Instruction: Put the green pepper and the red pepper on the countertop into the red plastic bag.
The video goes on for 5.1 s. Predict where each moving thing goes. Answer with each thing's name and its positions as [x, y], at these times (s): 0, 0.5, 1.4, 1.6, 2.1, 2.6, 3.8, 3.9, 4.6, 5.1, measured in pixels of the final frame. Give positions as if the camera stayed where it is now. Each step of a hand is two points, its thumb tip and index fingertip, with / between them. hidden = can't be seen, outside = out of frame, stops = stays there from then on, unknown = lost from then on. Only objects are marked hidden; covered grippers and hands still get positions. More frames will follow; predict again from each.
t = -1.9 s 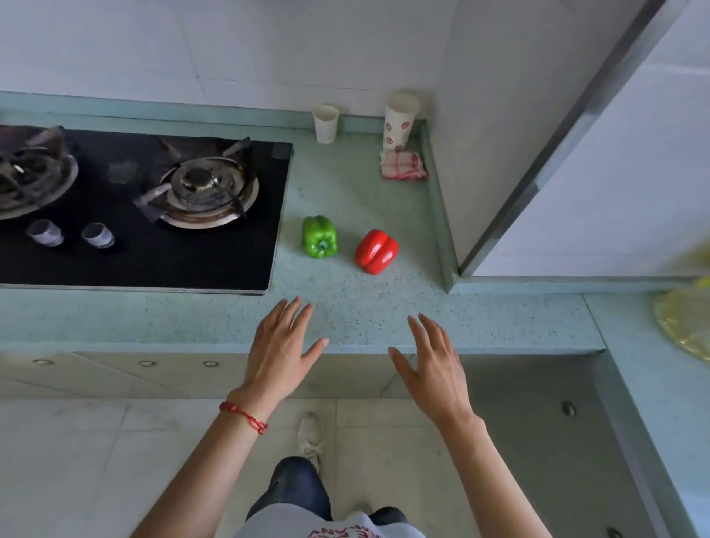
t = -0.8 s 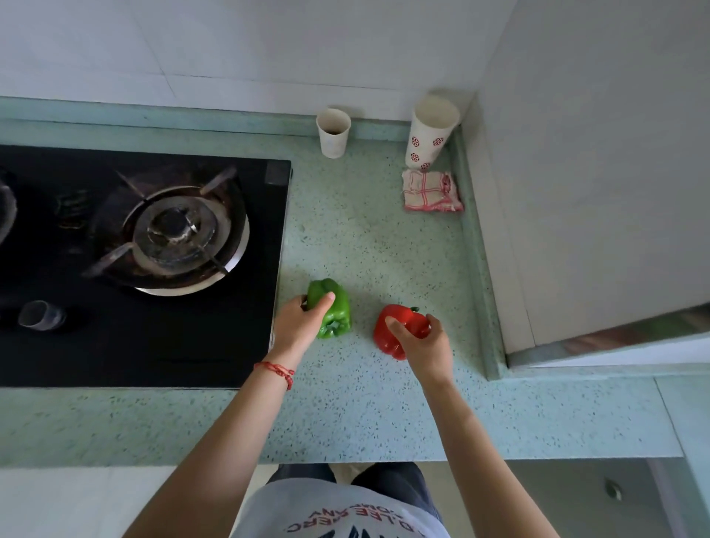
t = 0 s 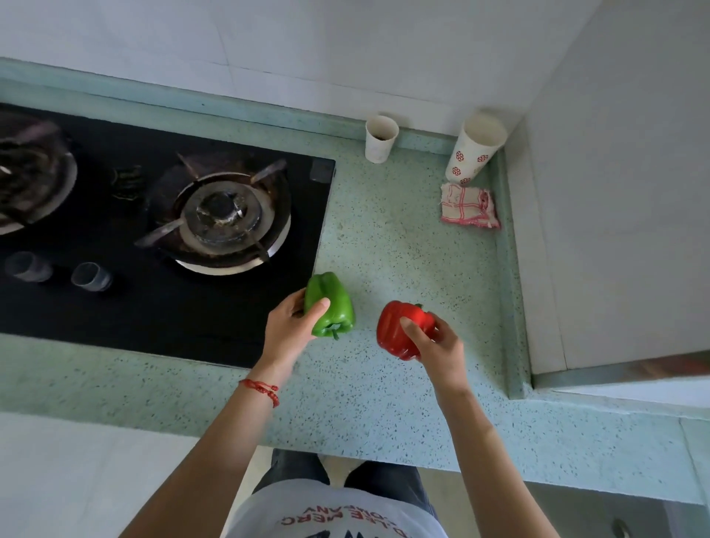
green bell pepper: [330, 304] [246, 379] outside outside outside outside outside outside outside outside
red bell pepper: [404, 329] [340, 347] outside outside outside outside outside outside outside outside
left hand: [328, 300]/[319, 289] [234, 383]/[223, 371] outside outside outside outside outside outside outside outside
right hand: [398, 321]/[414, 315] [338, 339]/[345, 317] outside outside outside outside outside outside outside outside

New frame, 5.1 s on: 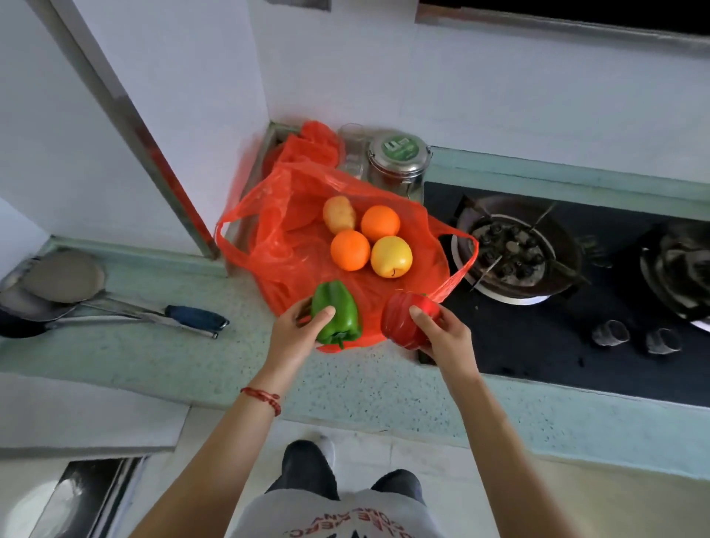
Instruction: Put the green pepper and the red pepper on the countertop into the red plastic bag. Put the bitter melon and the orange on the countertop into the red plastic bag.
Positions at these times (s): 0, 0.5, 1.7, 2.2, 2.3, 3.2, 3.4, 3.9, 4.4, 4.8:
green bell pepper: [336, 312] [351, 290] [352, 288] [346, 275] [346, 275] [346, 275] [346, 275] hidden hidden hidden
red bell pepper: [409, 318] [398, 286] [396, 283] [397, 285] [397, 285] [397, 285] [397, 285] hidden hidden hidden
left hand: [331, 306]/[325, 296] [349, 270]/[345, 263] [351, 269]/[332, 257] [387, 297]/[372, 272] [397, 308]/[388, 277] [512, 488]/[524, 454] outside outside outside outside
right hand: [409, 309]/[415, 305] [387, 266]/[405, 268] [395, 267]/[424, 252] [446, 309]/[474, 294] [464, 323]/[494, 311] outside outside outside unknown

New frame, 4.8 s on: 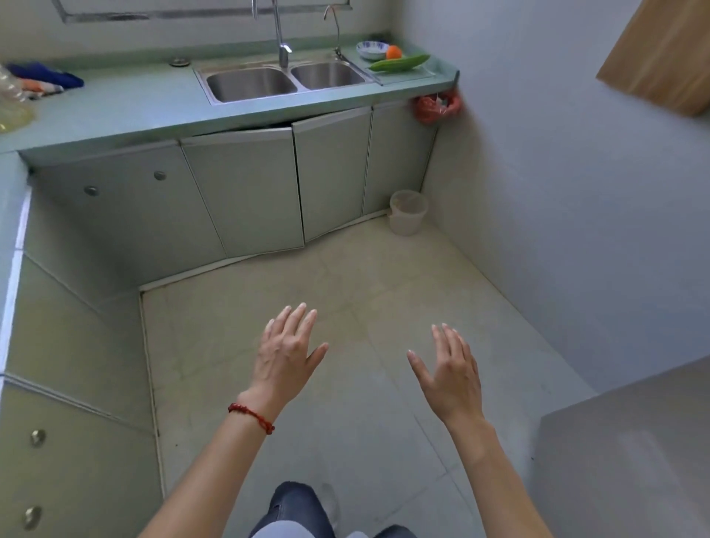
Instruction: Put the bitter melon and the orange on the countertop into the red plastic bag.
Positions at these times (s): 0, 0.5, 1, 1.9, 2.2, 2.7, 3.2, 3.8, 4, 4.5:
green bitter melon: [399, 63] [399, 63] [399, 63] [399, 63] [399, 63] [399, 63] [399, 63] [397, 62] [398, 56] [373, 41]
left hand: [325, 345]/[309, 326] [355, 236]/[342, 230] [388, 161]/[374, 160] [395, 85]/[386, 78] [400, 70]/[392, 62] [399, 55]/[391, 51] [396, 54]/[390, 54] [399, 63]/[394, 65] [399, 58]/[394, 60] [375, 43]/[370, 45]
right hand: [412, 352]/[436, 327] [419, 238]/[436, 233] [438, 162]/[448, 160] [424, 88]/[433, 83] [428, 69]/[435, 65] [421, 61]/[427, 61] [417, 55]/[424, 58] [419, 55]/[427, 57] [420, 55]/[427, 56] [403, 49]/[408, 49]

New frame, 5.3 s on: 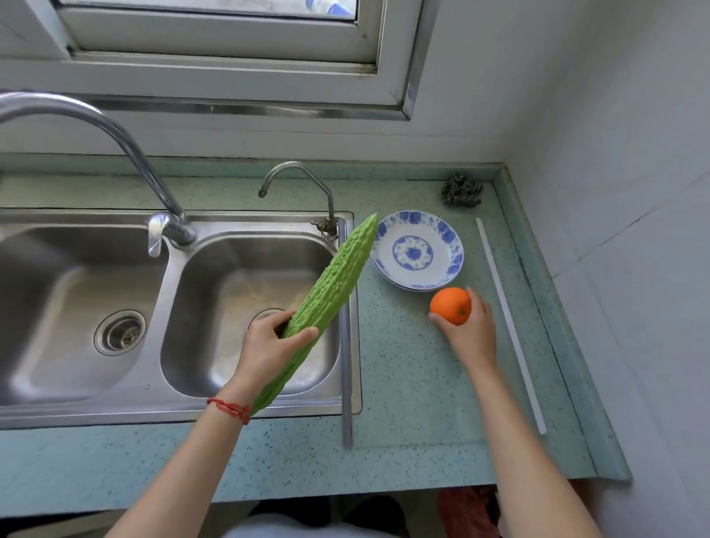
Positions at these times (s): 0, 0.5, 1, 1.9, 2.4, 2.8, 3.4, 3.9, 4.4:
green bitter melon: [314, 314] [292, 350] [163, 428] outside outside hidden hidden hidden hidden
orange: [450, 306] [405, 345] [300, 388] outside outside outside hidden hidden hidden
left hand: [319, 328]/[314, 320] [297, 368]/[288, 352] [169, 456]/[153, 433] outside outside unknown
right hand: [430, 313]/[468, 284] [384, 362]/[417, 314] [273, 420]/[301, 350] outside outside outside unknown

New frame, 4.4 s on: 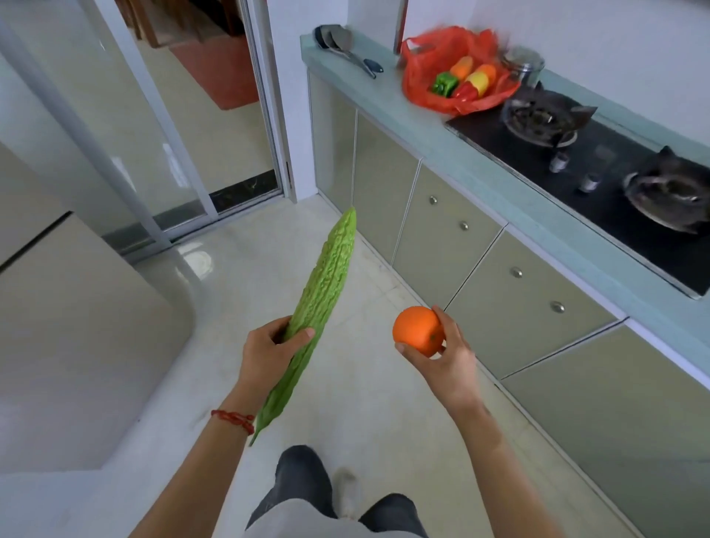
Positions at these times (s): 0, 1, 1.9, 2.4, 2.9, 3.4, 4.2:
green bitter melon: [309, 317] [353, 121] [413, 60] [429, 61] [436, 67] [438, 69] [438, 57]
orange: [418, 332] [415, 138] [458, 70] [467, 62] [473, 59] [465, 62] [464, 61]
left hand: [313, 327]/[308, 320] [353, 125]/[351, 125] [418, 58]/[413, 66] [435, 62]/[425, 60] [442, 66]/[434, 72] [440, 66]/[436, 73] [436, 54]/[434, 56]
right hand: [398, 342]/[431, 302] [402, 141]/[428, 125] [446, 70]/[471, 62] [455, 61]/[481, 57] [461, 59]/[486, 54] [453, 62]/[478, 57] [455, 61]/[479, 60]

